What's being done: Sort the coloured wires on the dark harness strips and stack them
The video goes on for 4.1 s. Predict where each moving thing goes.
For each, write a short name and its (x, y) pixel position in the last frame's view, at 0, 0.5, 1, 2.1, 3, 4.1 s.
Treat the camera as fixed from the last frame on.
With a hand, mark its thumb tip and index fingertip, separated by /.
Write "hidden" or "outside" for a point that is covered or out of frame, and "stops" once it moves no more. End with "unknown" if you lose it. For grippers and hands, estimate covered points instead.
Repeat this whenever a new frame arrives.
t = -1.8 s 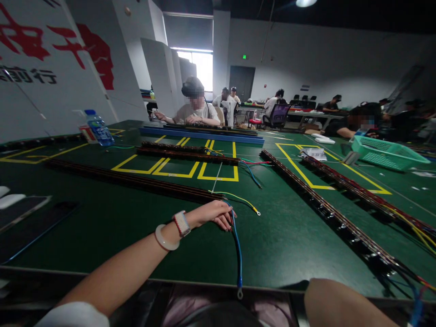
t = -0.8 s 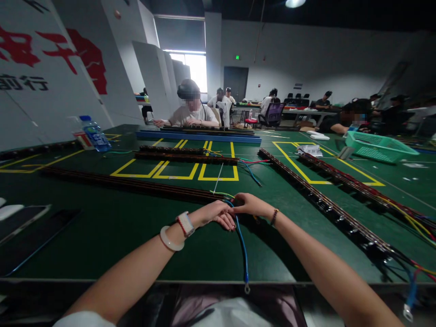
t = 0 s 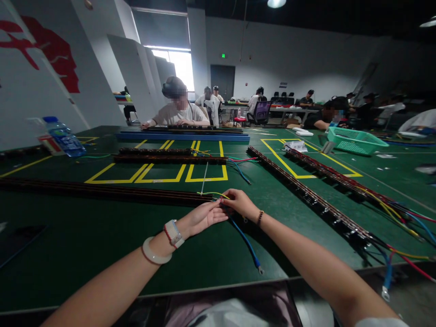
left hand: (221, 202)/(226, 203) (219, 201)/(223, 204) (220, 200)/(224, 204) (224, 204)/(226, 211) (213, 193)/(213, 208) (221, 202)/(225, 205)
right hand: (221, 201)/(221, 201) (219, 211)/(220, 208) (226, 213)/(229, 212) (231, 194)/(229, 192) (217, 224)/(217, 195) (223, 211)/(222, 211)

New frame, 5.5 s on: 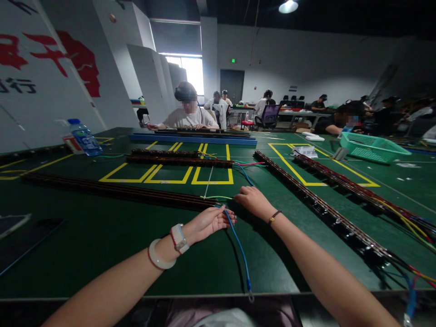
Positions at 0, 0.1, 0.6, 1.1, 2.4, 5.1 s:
dark harness strip with long blue and yellow-green wires: (125, 191) (124, 191) (126, 189) (122, 192) (171, 182) (199, 168)
left hand: (226, 207)/(231, 213) (226, 207)/(232, 213) (230, 211)/(227, 225) (228, 214)/(221, 223) (220, 202)/(222, 209) (339, 223)/(340, 205)
right hand: (238, 201)/(237, 199) (238, 198)/(236, 195) (236, 201)/(235, 202) (229, 204)/(229, 198) (227, 188)/(229, 174) unknown

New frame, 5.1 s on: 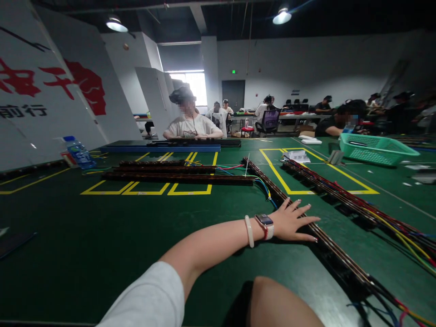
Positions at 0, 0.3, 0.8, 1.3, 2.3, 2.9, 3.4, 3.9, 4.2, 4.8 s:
dark harness strip with red, yellow and blue wires: (302, 216) (302, 216) (302, 216) (302, 216) (428, 278) (363, 213) (158, 202) (128, 208) (122, 206) (117, 208)
left hand: (316, 241)/(320, 218) (322, 242)/(327, 225) (322, 238)/(331, 219) (273, 209)/(274, 193) (312, 201)/(333, 212) (295, 169)/(302, 168) (137, 195)/(137, 191) (109, 203)/(116, 199) (104, 216)/(116, 207) (199, 231)/(204, 230)

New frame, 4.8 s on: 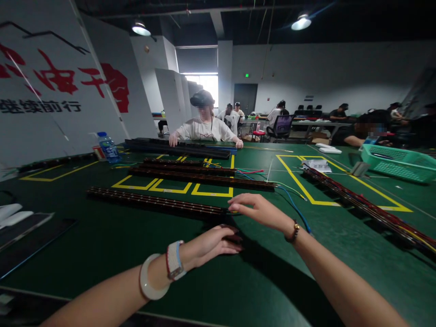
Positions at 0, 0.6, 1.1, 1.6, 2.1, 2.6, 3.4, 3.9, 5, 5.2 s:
left hand: (237, 233)/(239, 233) (239, 226)/(239, 231) (239, 226)/(242, 225) (235, 218)/(240, 220) (240, 221)/(241, 225) (238, 220)/(242, 225) (237, 222)/(241, 227) (237, 222)/(240, 227) (237, 225)/(241, 225) (239, 225)/(242, 227)
right hand: (236, 205)/(230, 206) (247, 221)/(239, 202) (244, 220)/(243, 223) (241, 229)/(238, 226) (241, 237)/(243, 232) (247, 233)/(245, 232) (245, 213)/(249, 215) (246, 214)/(252, 209) (218, 218)/(221, 220) (228, 221)/(238, 220)

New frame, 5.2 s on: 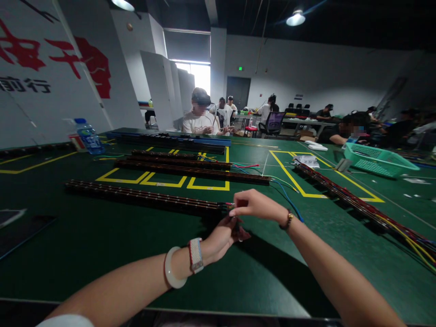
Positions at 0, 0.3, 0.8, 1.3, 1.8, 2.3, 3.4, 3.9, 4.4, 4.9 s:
left hand: (238, 217)/(241, 219) (238, 214)/(240, 222) (242, 220)/(240, 231) (241, 216)/(243, 224) (242, 215)/(246, 221) (237, 215)/(239, 217) (241, 213)/(242, 217) (240, 215)/(242, 219) (239, 216)/(241, 219) (241, 217)/(244, 219)
right hand: (228, 213)/(237, 212) (246, 186)/(247, 196) (241, 188)/(235, 193) (245, 203)/(233, 195) (244, 215)/(244, 216) (242, 223)/(243, 224) (245, 223)/(244, 225) (246, 208)/(248, 211) (244, 206)/(250, 206) (247, 229)/(257, 233)

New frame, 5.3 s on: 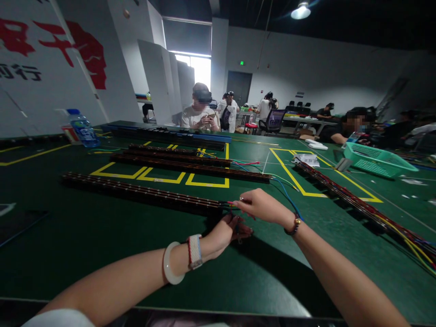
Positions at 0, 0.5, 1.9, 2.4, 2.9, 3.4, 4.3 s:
right hand: (235, 204)/(246, 213) (218, 213)/(229, 216) (231, 215)/(225, 208) (245, 211)/(239, 202) (242, 217)/(245, 220) (237, 226)/(240, 227) (249, 215)/(248, 216)

